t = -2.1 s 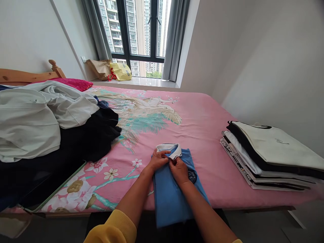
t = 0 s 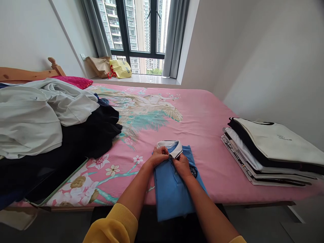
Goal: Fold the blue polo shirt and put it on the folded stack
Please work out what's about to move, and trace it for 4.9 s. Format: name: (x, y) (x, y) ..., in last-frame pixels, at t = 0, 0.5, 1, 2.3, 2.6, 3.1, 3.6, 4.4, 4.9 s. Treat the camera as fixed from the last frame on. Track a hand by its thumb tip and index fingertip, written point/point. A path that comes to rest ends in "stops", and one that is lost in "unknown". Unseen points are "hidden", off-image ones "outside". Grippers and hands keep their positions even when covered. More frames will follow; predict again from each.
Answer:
right hand: (172, 156)/(172, 154) (170, 158)/(171, 159) (181, 150)/(178, 152) (179, 143)/(176, 141) (182, 140)/(179, 142) (191, 144)/(189, 145) (189, 148)/(190, 151) (211, 203)/(201, 205) (207, 206)/(202, 204)

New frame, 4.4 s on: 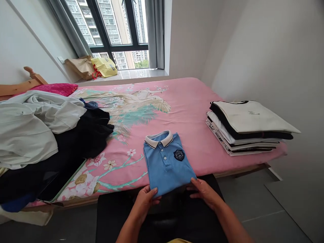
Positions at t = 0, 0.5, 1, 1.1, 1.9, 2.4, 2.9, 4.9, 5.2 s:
blue polo shirt: (168, 163) (165, 166) (164, 190) (161, 168) (159, 162) (160, 166) stops
left hand: (158, 186)/(157, 187) (156, 188)/(155, 189) (135, 195)/(145, 186) (134, 172)/(142, 164) (148, 185)/(147, 178) (137, 163)/(135, 170) (142, 154)/(139, 160) (133, 143)/(136, 146) (143, 136)/(145, 134)
right hand: (192, 176)/(186, 180) (187, 179)/(185, 178) (198, 180)/(193, 182) (191, 149)/(190, 151) (180, 176)/(181, 178) (180, 150)/(181, 155) (174, 144)/(177, 148) (174, 134)/(174, 136) (161, 133)/(162, 129)

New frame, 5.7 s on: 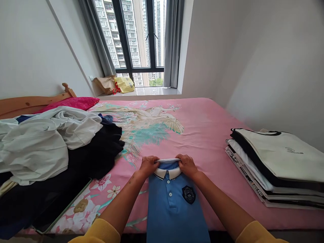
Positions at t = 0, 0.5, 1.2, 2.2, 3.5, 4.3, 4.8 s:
left hand: (159, 163)/(162, 161) (156, 160)/(155, 165) (152, 166)/(155, 162) (151, 169)/(152, 167) (151, 169)/(150, 163) (153, 175)/(146, 184) (151, 173)/(147, 180)
right hand: (180, 161)/(175, 159) (175, 159)/(175, 158) (179, 156)/(178, 157) (188, 165)/(188, 165) (187, 164)/(187, 164) (195, 179)/(194, 180) (147, 198)/(151, 196)

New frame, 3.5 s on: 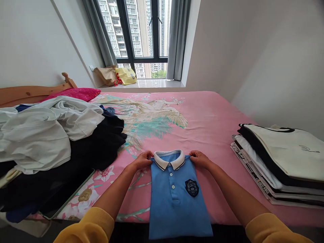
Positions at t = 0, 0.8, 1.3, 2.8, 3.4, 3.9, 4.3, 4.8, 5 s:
blue polo shirt: (176, 194) (177, 196) (178, 195) (177, 196) (178, 198) stops
left hand: (153, 162)/(152, 156) (155, 169)/(149, 177) (153, 166)/(149, 173) (155, 181)/(151, 189) (160, 238)/outside outside (143, 192)/(146, 196) (157, 182)/(151, 191) (159, 187)/(150, 192)
right hand: (190, 158)/(189, 158) (199, 174)/(198, 175) (149, 191)/(153, 188) (197, 176)/(197, 179) (204, 199)/(203, 199) (159, 216)/(158, 213) (151, 211)/(153, 208) (153, 212)/(153, 211) (153, 212)/(153, 211)

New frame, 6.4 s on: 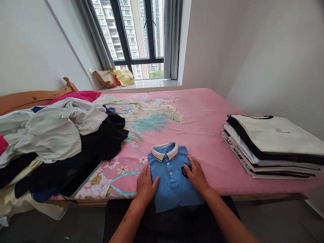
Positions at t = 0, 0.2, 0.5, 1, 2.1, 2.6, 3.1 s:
blue polo shirt: (174, 178) (174, 177) (174, 177) (175, 179) (174, 191) (189, 180) (269, 115)
left hand: (157, 177)/(150, 166) (156, 193)/(150, 183) (166, 205)/(163, 201) (165, 210)/(164, 207) (158, 193)/(164, 191) unknown
right hand: (185, 165)/(187, 157) (201, 180)/(200, 174) (199, 188)/(199, 185) (201, 198)/(200, 199) (192, 182)/(185, 182) (212, 170)/(205, 171) unknown

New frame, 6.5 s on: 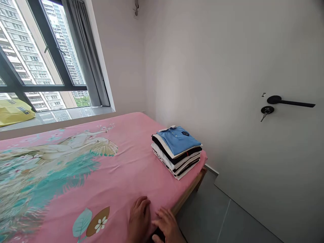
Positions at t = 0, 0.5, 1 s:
right hand: (154, 241)/(151, 222) (200, 148)/(199, 144) (201, 144)/(196, 141)

